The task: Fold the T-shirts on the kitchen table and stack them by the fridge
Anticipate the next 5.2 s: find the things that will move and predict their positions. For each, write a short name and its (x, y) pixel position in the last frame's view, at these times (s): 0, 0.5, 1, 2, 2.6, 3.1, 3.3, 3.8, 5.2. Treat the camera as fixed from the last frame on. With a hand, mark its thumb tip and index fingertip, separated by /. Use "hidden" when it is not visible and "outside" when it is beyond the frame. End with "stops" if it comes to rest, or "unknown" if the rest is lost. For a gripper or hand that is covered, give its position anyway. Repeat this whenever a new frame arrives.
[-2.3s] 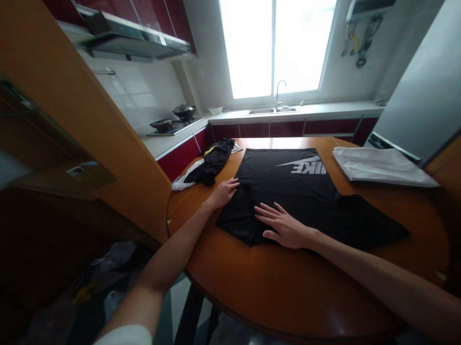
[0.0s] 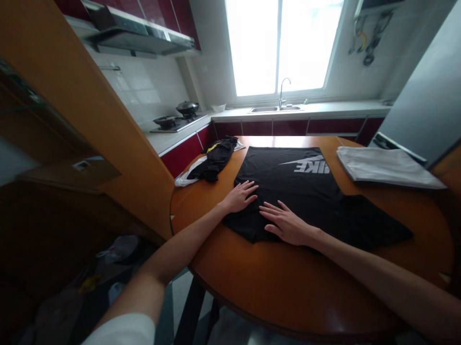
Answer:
left hand: (257, 196)/(259, 186) (250, 189)/(250, 181) (249, 190)/(248, 180) (261, 202)/(258, 188) (268, 208)/(272, 189) (324, 224)/(330, 213) (342, 224)/(346, 217) (330, 192)/(331, 184) (352, 269)/(365, 244)
right hand: (264, 228)/(257, 214) (264, 228)/(257, 214) (264, 227)/(257, 213) (271, 213)/(264, 205) (389, 214)/(390, 208) (386, 222)/(391, 225) (391, 219)/(394, 222) (351, 181)/(346, 184) (330, 189)/(334, 192)

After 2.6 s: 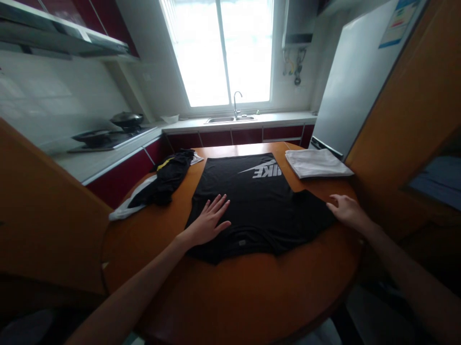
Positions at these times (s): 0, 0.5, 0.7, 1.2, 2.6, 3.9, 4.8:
left hand: (230, 222)/(232, 201) (280, 226)/(284, 214) (294, 222)/(298, 214) (281, 195)/(282, 186) (307, 261)/(313, 235) (296, 236)/(288, 217) (317, 276)/(318, 246)
right hand: (326, 202)/(327, 197) (326, 210)/(330, 211) (328, 207)/(330, 209) (294, 183)/(292, 185) (284, 191)/(288, 192) (283, 186)/(283, 189) (298, 173)/(295, 178)

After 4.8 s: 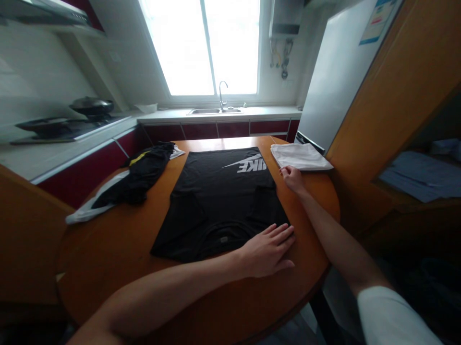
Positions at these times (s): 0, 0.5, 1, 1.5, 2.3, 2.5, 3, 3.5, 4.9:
left hand: (296, 268)/(298, 239) (296, 271)/(298, 243) (296, 272)/(300, 251) (296, 272)/(300, 251) (293, 252)/(292, 230) (292, 252)/(291, 233) (291, 253)/(291, 233) (289, 252)/(292, 233) (193, 223)/(196, 224)
right hand: (282, 168)/(279, 173) (267, 187)/(268, 187) (267, 187)/(269, 187) (262, 187)/(265, 188) (262, 184)/(266, 187) (259, 184)/(264, 185) (272, 171)/(262, 189) (277, 165)/(267, 170) (258, 178)/(256, 175)

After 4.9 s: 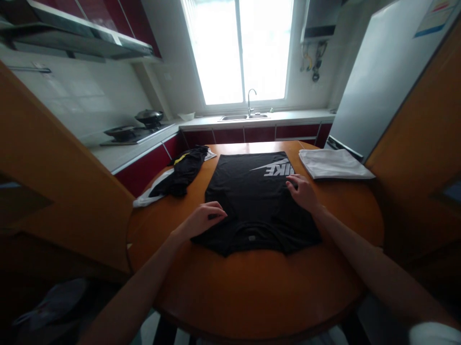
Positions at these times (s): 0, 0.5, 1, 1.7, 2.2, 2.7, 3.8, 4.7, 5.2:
black Nike T-shirt: (253, 195) (253, 195) (253, 195) (252, 194) (252, 206) (253, 200) (252, 194) stops
left hand: (226, 217)/(228, 219) (224, 257)/(229, 249) (212, 244)/(235, 239) (199, 241)/(209, 240) (193, 256)/(199, 259) (205, 204)/(206, 204) (212, 196)/(213, 196) (240, 211)/(240, 200) (249, 218)/(250, 202)
right hand: (287, 182)/(284, 178) (292, 228)/(289, 225) (308, 246)/(296, 243) (315, 241)/(304, 239) (323, 248)/(315, 250) (298, 190)/(299, 193) (289, 186)/(288, 187) (265, 199)/(264, 190) (254, 210)/(254, 196)

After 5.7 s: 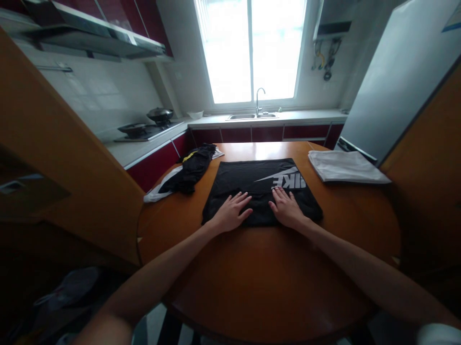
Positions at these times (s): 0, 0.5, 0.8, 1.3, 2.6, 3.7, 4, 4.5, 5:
left hand: (251, 210)/(252, 198) (240, 202)/(237, 193) (253, 211)/(254, 198) (257, 218)/(259, 203) (239, 206)/(239, 195) (250, 215)/(252, 201) (249, 214)/(251, 199) unknown
right hand: (270, 202)/(272, 190) (277, 197)/(282, 188) (266, 203)/(268, 191) (268, 209)/(274, 195) (286, 202)/(287, 193) (282, 205)/(284, 195) (284, 201)/(285, 191) (283, 202)/(282, 193) (282, 204)/(282, 195)

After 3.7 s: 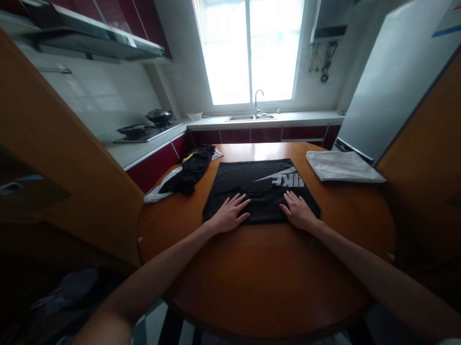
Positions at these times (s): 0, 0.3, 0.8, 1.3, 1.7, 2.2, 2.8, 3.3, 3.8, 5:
black Nike T-shirt: (259, 192) (259, 192) (259, 192) (259, 192) (259, 192) (259, 192) (259, 192) (259, 192) (258, 192) (258, 204)
right hand: (281, 205)/(283, 195) (282, 201)/(283, 191) (281, 202)/(281, 193) (281, 204)/(281, 195) (281, 203)/(282, 194) (287, 198)/(284, 189) (313, 220)/(303, 208) (316, 216)/(307, 213) (317, 211)/(309, 210) (318, 217)/(313, 215)

